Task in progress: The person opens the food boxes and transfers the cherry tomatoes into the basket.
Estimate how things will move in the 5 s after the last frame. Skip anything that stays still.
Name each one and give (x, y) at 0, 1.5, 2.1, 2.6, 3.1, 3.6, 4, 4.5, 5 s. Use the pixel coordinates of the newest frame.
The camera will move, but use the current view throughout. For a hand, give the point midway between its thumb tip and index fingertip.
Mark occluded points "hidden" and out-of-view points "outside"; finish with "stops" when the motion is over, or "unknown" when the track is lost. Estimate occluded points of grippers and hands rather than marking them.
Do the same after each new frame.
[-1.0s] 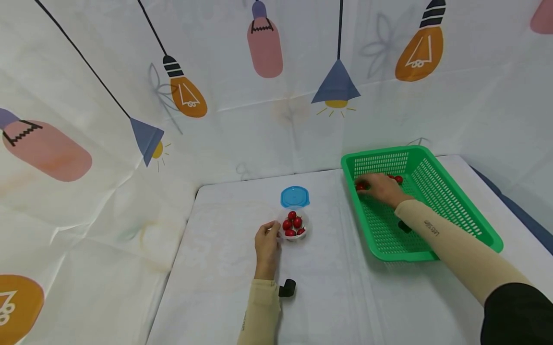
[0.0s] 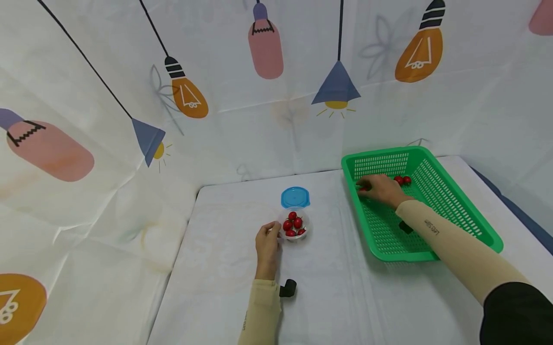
right hand: (360, 190) (354, 171) (345, 168) (338, 168) (328, 173) (314, 180) (309, 190) (302, 203) (298, 208)

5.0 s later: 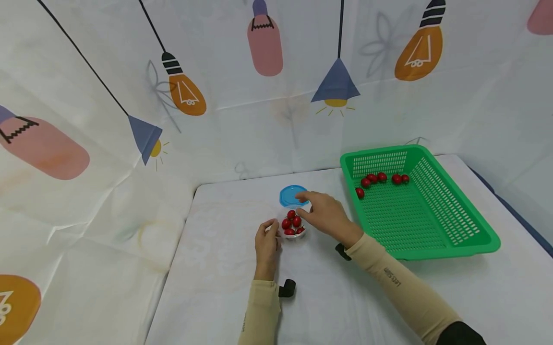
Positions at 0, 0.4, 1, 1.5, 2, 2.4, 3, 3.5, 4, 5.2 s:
right hand: (297, 207) (292, 209) (290, 214) (290, 216) stops

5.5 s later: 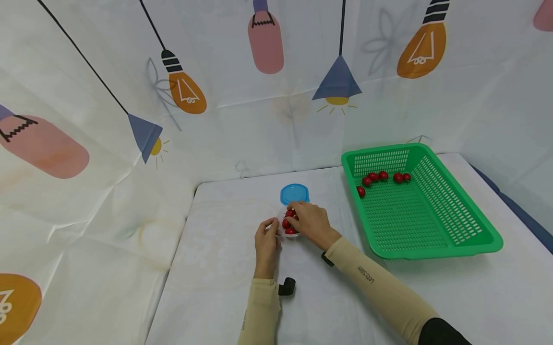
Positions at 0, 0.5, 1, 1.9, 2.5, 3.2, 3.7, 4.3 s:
red cherry tomato: (290, 213) (287, 205) (282, 197) (292, 181) (311, 169) (345, 158) (367, 156) (370, 170)
right hand: (289, 216) (286, 209) (282, 199) (291, 183) (310, 171) (345, 160) (370, 156) (372, 172)

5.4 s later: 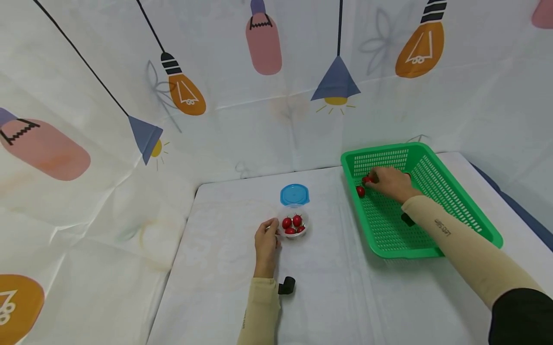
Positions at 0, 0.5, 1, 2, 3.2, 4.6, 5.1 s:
right hand: (372, 183) (373, 186) (372, 190) (372, 183) (362, 175) (331, 180) (315, 187)

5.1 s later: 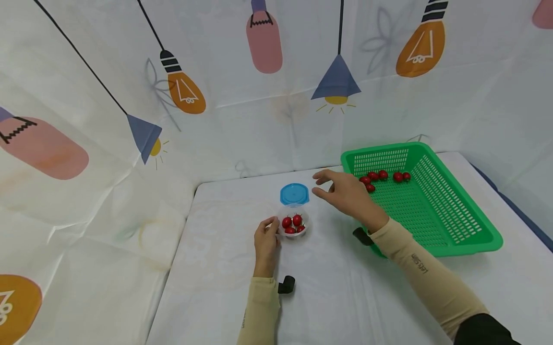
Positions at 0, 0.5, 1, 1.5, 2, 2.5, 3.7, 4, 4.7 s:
right hand: (315, 187) (297, 207) (292, 211) (289, 214) (288, 217) (287, 220) (285, 225) stops

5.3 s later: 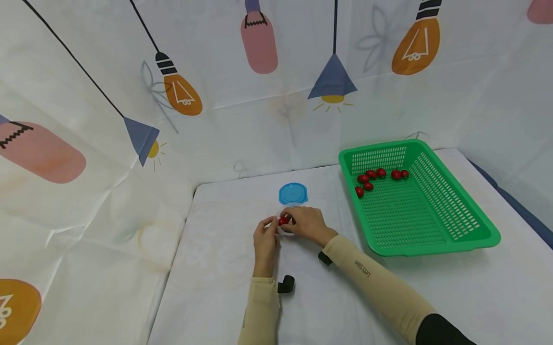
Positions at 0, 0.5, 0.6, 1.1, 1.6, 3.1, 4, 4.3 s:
red cherry tomato: (283, 220) (282, 218) (282, 217) (282, 209) (280, 196) (319, 162) (351, 152) (359, 155)
right hand: (282, 225) (282, 219) (281, 219) (281, 212) (280, 198) (319, 163) (352, 151) (360, 155)

